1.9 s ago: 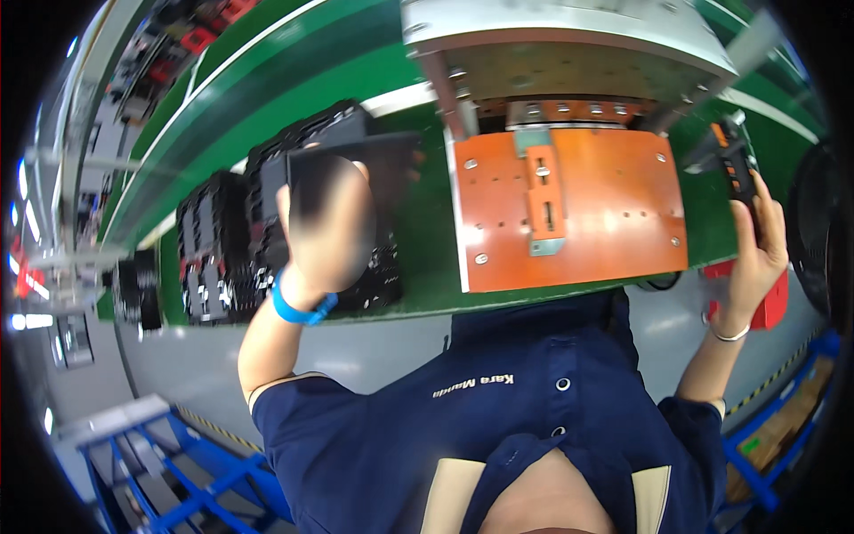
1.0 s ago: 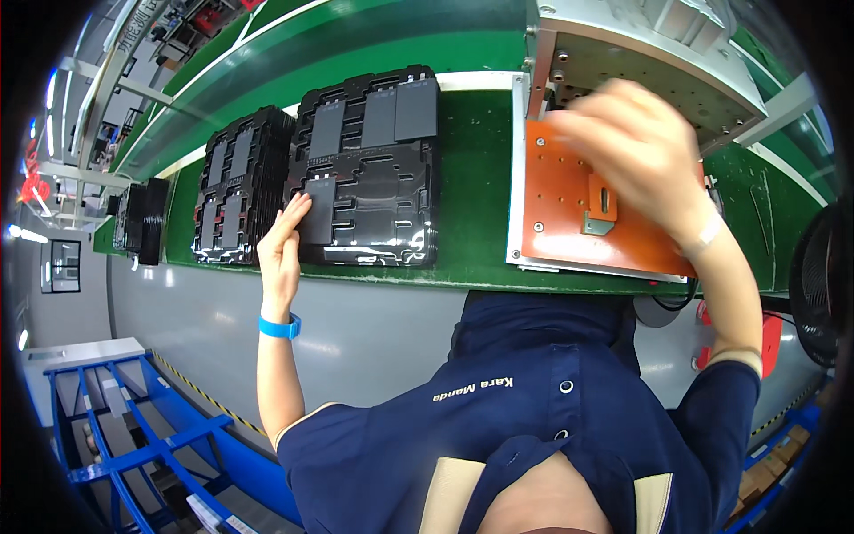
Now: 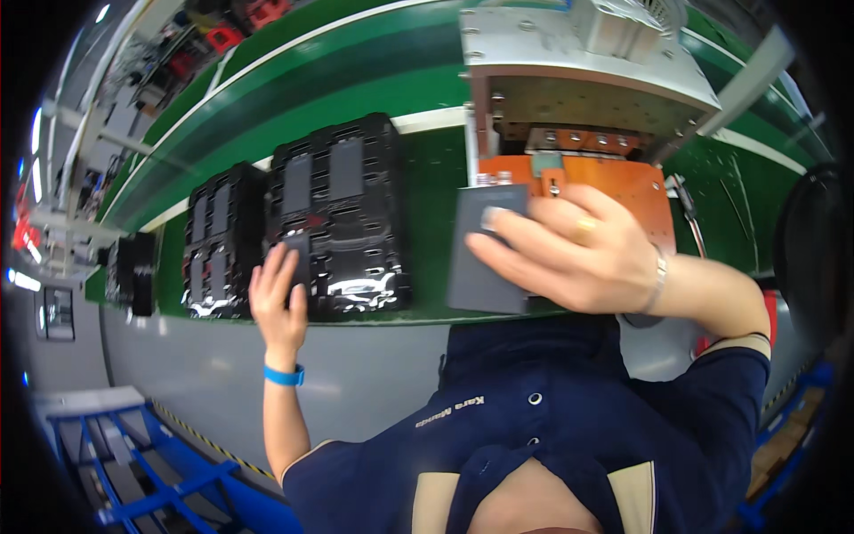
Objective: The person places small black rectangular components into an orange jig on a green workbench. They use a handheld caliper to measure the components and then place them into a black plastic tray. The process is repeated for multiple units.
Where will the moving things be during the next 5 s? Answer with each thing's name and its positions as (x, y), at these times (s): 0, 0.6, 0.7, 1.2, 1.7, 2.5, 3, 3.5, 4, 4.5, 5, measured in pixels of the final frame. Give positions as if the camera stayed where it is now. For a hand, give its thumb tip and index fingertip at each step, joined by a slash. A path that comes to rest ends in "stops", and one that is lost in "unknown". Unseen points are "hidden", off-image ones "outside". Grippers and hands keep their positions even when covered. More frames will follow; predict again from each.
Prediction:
flat black battery cell: (488, 250) (602, 227) (599, 229) (597, 222) (597, 221) (597, 223) (591, 201) stops
left hand: (299, 282)/(293, 249) (549, 333)/(596, 263) (553, 337)/(596, 265) (552, 340)/(591, 269) (552, 341)/(592, 270) (551, 340)/(592, 270) (550, 339)/(588, 253) (554, 327)/(586, 251) (556, 325)/(581, 259) (556, 322)/(580, 260) unknown
right hand: (533, 251)/(495, 229) (609, 215)/(602, 195) (604, 210)/(596, 191) (609, 199)/(605, 184) (606, 205)/(600, 184) (603, 211)/(582, 187) (599, 272)/(603, 231) stops

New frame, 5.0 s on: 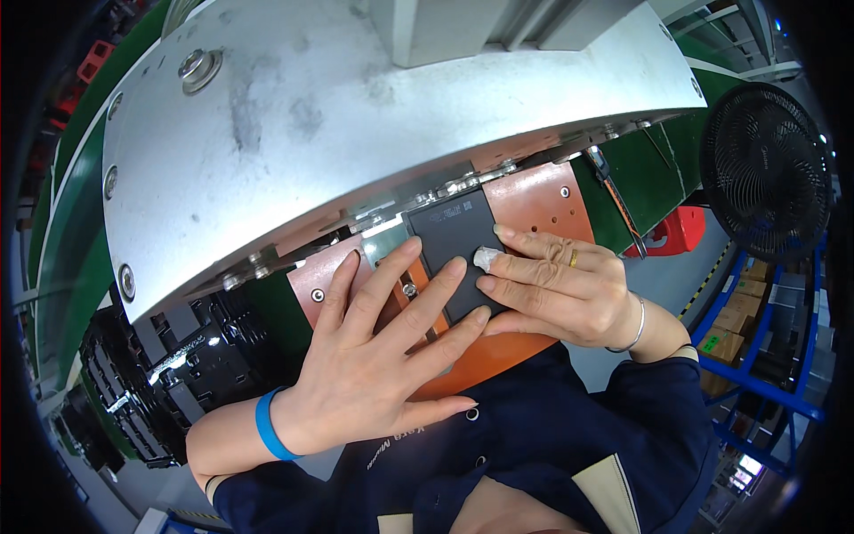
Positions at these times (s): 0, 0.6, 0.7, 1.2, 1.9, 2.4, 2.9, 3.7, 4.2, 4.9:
digital caliper: (600, 166) (600, 166) (600, 166) (600, 166) (600, 166) (600, 166) (592, 161) (522, 257) (524, 259) (524, 289)
flat black battery cell: (459, 251) (459, 251) (460, 251) (456, 248) (470, 262) (464, 412) (354, 317) (329, 310) (331, 309) (334, 320)
right hand: (496, 322)/(492, 280) (496, 322)/(491, 281) (496, 320)/(493, 280) (492, 315)/(480, 277) (502, 250)/(491, 176) (523, 424)/(521, 432) (603, 186)/(612, 172) (540, 289)/(574, 241) (539, 289)/(572, 244) (538, 309)/(574, 278)

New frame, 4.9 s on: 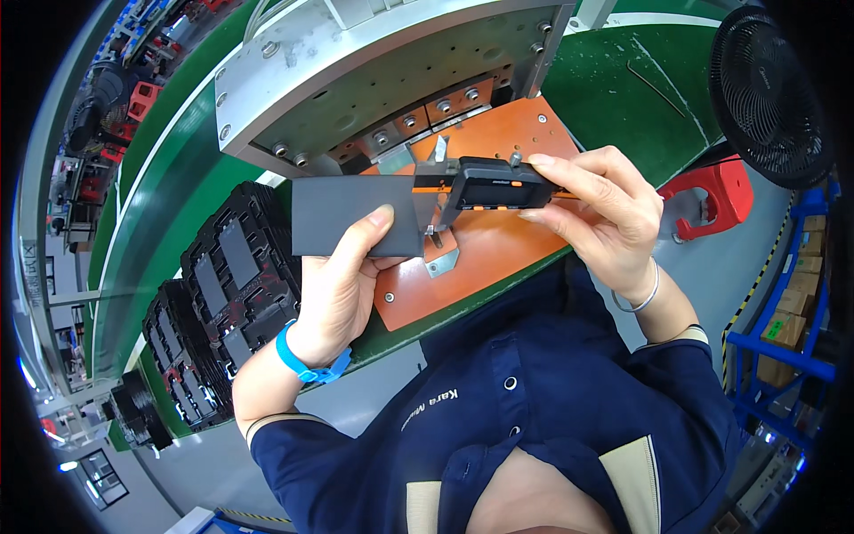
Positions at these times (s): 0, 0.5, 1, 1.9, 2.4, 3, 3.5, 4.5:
digital caliper: (504, 184) (501, 180) (499, 182) (641, 92) (605, 104) (600, 105) stops
flat black battery cell: (355, 216) (354, 214) (353, 213) (241, 323) (278, 328) stops
left hand: (373, 205)/(388, 190) (373, 203)/(395, 195) (376, 207)/(381, 184) (247, 327)/(237, 302) (308, 365)/(282, 329) (275, 341)/(258, 306) (268, 342)/(235, 312) (219, 354)/(206, 357)
right hand: (529, 210)/(532, 156) (528, 206)/(531, 152) (528, 208)/(527, 155) (644, 119)/(649, 93) (607, 118)/(613, 101) stops

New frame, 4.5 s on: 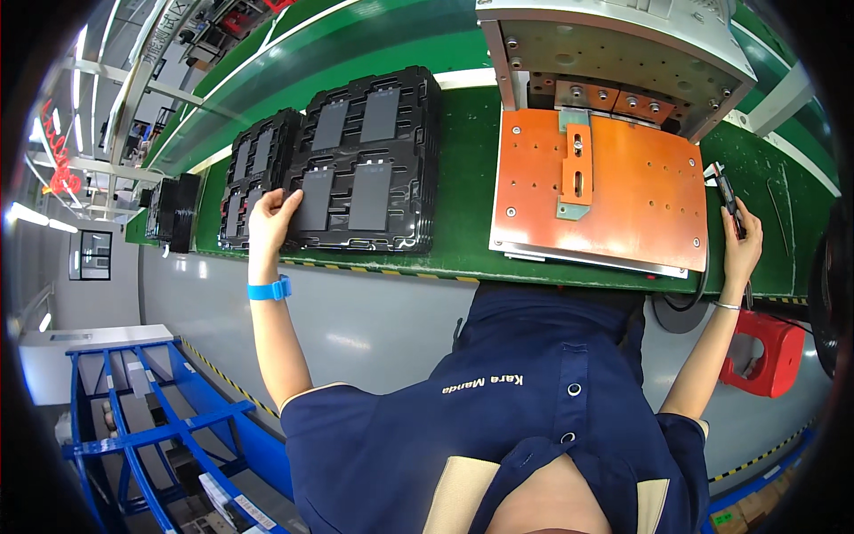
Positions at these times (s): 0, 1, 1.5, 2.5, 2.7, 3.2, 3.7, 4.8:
flat black battery cell: (314, 200) (220, 222) (230, 212) stops
flat black battery cell: (370, 196) (244, 218) (245, 216) stops
black plastic tray: (358, 158) (243, 186) (252, 182) stops
flat black battery cell: hidden (387, 118) (387, 118) (399, 114) (400, 117) (483, 162) (613, 203) (612, 221)
flat black battery cell: hidden (340, 129) (340, 129) (350, 116) (349, 118) (371, 103) (412, 110) (441, 92)
left hand: (299, 191)/(283, 189) (210, 216)/(206, 215) (276, 192)/(266, 171) (364, 113)/(326, 120) (359, 112)/(332, 125) (358, 90)/(355, 115) (412, 88)/(384, 92) unknown
right hand: (727, 210)/(738, 198) (728, 208)/(738, 196) (731, 211)/(741, 197) (387, 118)/(387, 112) (386, 119)/(382, 117) (499, 141)/(471, 130) (650, 208)/(634, 181) (633, 182)/(629, 160)

